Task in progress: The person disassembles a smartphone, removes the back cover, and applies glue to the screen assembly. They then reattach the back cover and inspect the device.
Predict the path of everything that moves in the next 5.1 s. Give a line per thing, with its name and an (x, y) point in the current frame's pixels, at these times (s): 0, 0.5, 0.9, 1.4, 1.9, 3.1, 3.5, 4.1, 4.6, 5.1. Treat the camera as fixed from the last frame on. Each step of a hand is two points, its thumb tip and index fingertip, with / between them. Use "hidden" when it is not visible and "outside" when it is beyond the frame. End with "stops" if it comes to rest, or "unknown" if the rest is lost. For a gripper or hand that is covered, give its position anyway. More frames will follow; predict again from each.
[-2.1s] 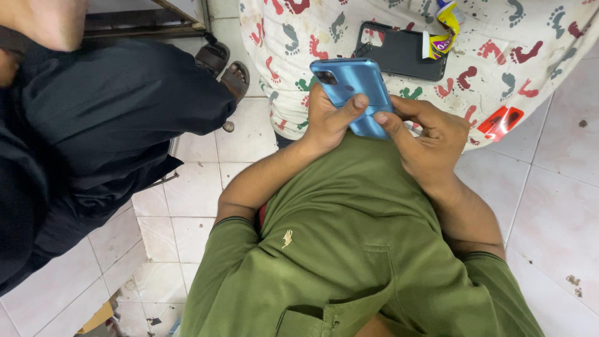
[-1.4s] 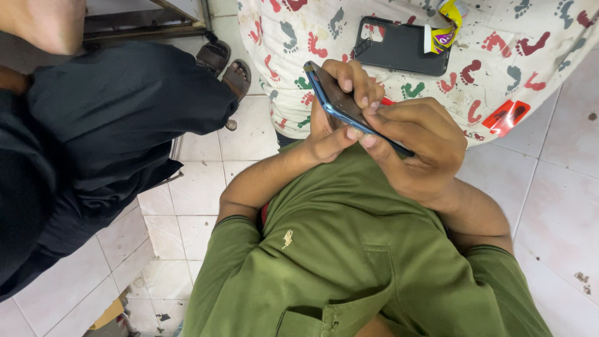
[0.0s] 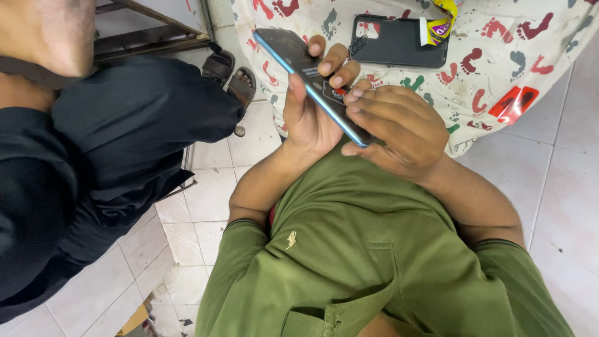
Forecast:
blue smartphone: (314, 86) (409, 110) (393, 118) (379, 119) (362, 117) (351, 103) (354, 107) (352, 99) (343, 95) (334, 92)
left hand: (290, 80)/(313, 60) (357, 83)/(350, 34) (382, 148)/(383, 130) (349, 152)/(357, 133) (324, 110)/(346, 99) (314, 130)/(324, 95) (309, 142)/(319, 104) (308, 125)/(309, 80) (274, 96)/(292, 65) (252, 83)/(278, 63)
right hand: (339, 148)/(355, 110) (396, 110)/(430, 93) (383, 155)/(403, 133) (399, 165)/(388, 135) (372, 156)/(371, 117) (355, 134)/(357, 100) (342, 138)/(348, 105) (347, 130)/(350, 92) (354, 130)/(363, 101) (361, 130)/(372, 109)

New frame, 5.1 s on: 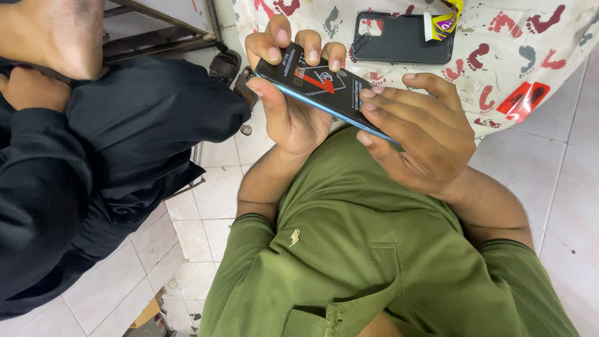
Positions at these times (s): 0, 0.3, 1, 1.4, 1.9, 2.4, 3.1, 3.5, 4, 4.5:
blue smartphone: (332, 94) (354, 58) (379, 66) (417, 59) (404, 57) (378, 128) (393, 130) (397, 148) (420, 133) (420, 133)
left hand: (251, 86)/(277, 67) (319, 61)/(276, 19) (372, 101)/(310, 5) (379, 79)/(382, 39) (372, 81)/(376, 57) (366, 131)/(372, 112) (362, 142)/(380, 110) (369, 155)/(383, 101) (371, 152)/(396, 113) (367, 155)/(400, 125)
right hand: (362, 132)/(372, 110) (405, 87)/(418, 58) (397, 92)/(410, 66) (427, 64)/(431, 43) (393, 87)/(420, 62) (394, 126)/(410, 71) (408, 127)/(452, 73) (422, 128)/(478, 72) (424, 132)/(457, 102) (427, 122)/(453, 105)

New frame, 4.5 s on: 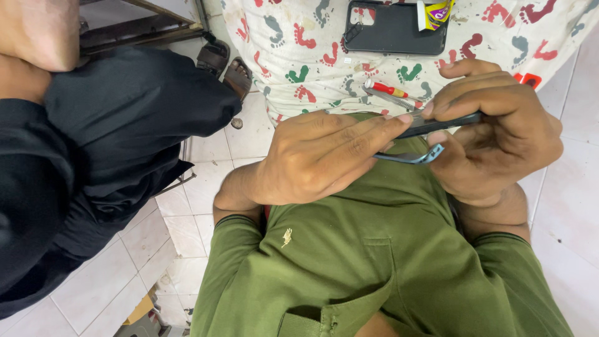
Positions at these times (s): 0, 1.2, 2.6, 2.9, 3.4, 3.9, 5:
blue smartphone: (416, 129) (380, 130) (376, 150) (372, 150) (387, 113) (406, 106) (382, 72)
left hand: (362, 152)/(397, 122) (359, 149)/(376, 106) (359, 159)/(378, 132) (368, 164)/(393, 144) (384, 156)/(384, 72) (387, 160)/(383, 69) (388, 103)/(350, 26)
right hand: (425, 117)/(452, 99) (396, 124)/(407, 88) (401, 137)/(406, 134) (399, 137)/(417, 135) (386, 131)/(408, 93) (418, 139)/(448, 105) (416, 116)/(436, 68)

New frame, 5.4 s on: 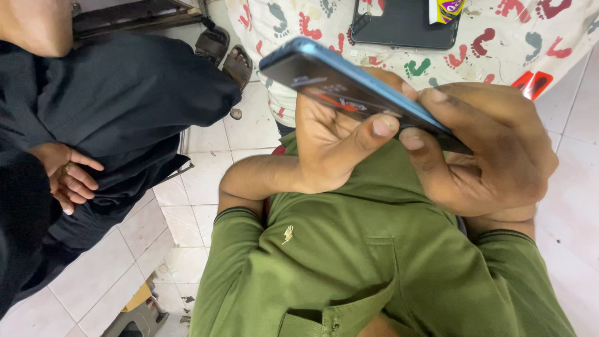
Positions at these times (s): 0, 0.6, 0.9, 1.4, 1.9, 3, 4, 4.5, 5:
blue smartphone: (360, 94) (336, 141) (339, 129) (370, 143) (367, 139) (394, 103) (375, 113) (344, 59) (328, 62)
left hand: (382, 119)/(350, 71) (320, 184)/(357, 148) (387, 151)/(381, 117) (415, 142)/(407, 124) (411, 148)/(409, 112) (386, 118)/(412, 70) (302, 123)/(367, 81) (333, 62)/(333, 35) (327, 71)/(340, 47)
right hand: (406, 126)/(437, 99) (388, 153)/(401, 146) (394, 135)/(418, 124) (392, 152)/(402, 164) (397, 142)/(405, 149) (419, 109)/(417, 88) (405, 122)/(405, 104) (374, 110)/(380, 86) (359, 9)/outside

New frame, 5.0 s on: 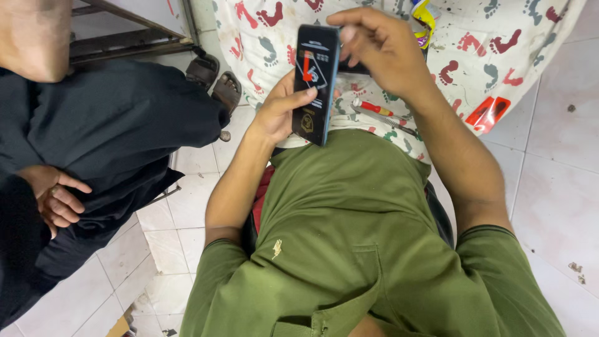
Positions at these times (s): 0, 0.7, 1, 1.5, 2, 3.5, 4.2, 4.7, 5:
blue smartphone: (314, 84) (279, 60) (279, 58) (289, 61) (323, 77) (323, 81) (330, 85) (331, 84) (338, 91)
small SIM card tray: (337, 54) (337, 54) (333, 64) (332, 63) (339, 93) (355, 99) (350, 101) (353, 97) (351, 95)
left hand: (313, 92)/(325, 71) (286, 68)/(287, 48) (290, 67)/(287, 45) (296, 70)/(259, 23) (341, 105)/(340, 92) (336, 105)/(333, 100) (343, 109)/(340, 102) (342, 106)/(338, 102) (337, 102)/(346, 95)
right hand: (341, 40)/(335, 22) (345, 57)/(349, 47) (356, 81)/(342, 70) (341, 75)/(341, 70) (351, 101)/(345, 94) (380, 104)/(380, 101) (370, 103)/(370, 94) (356, 108)/(352, 90) (362, 101)/(363, 94)

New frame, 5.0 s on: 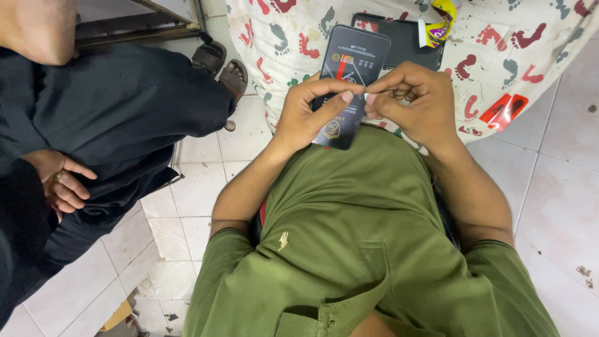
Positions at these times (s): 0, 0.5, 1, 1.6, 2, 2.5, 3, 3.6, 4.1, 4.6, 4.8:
blue smartphone: (348, 86) (329, 74) (328, 73) (319, 68) (320, 61) (358, 103) (423, 74) (354, 82) (346, 78) (351, 83) (345, 82)
small SIM card tray: (366, 92) (353, 129) (351, 130) (351, 125) hidden hidden hidden hidden hidden hidden hidden
left hand: (347, 98)/(356, 91) (331, 81)/(337, 62) (336, 84)/(340, 67) (328, 77)/(331, 61) (325, 70)/(328, 58) (361, 107)/(363, 58) (350, 28)/(375, 26) (300, 44)/(385, 56) (292, 37)/(379, 45) (302, 38)/(386, 47) (292, 37)/(381, 45)
right hand: (372, 97)/(374, 91) (357, 127)/(360, 124) (355, 129)/(360, 122) (363, 116)/(357, 96) (353, 108)/(367, 91) (391, 86)/(398, 32) (424, 122)/(418, 64) (363, 127)/(358, 101) (394, 112)/(406, 101) (365, 117)/(373, 85) (374, 115)/(391, 72)

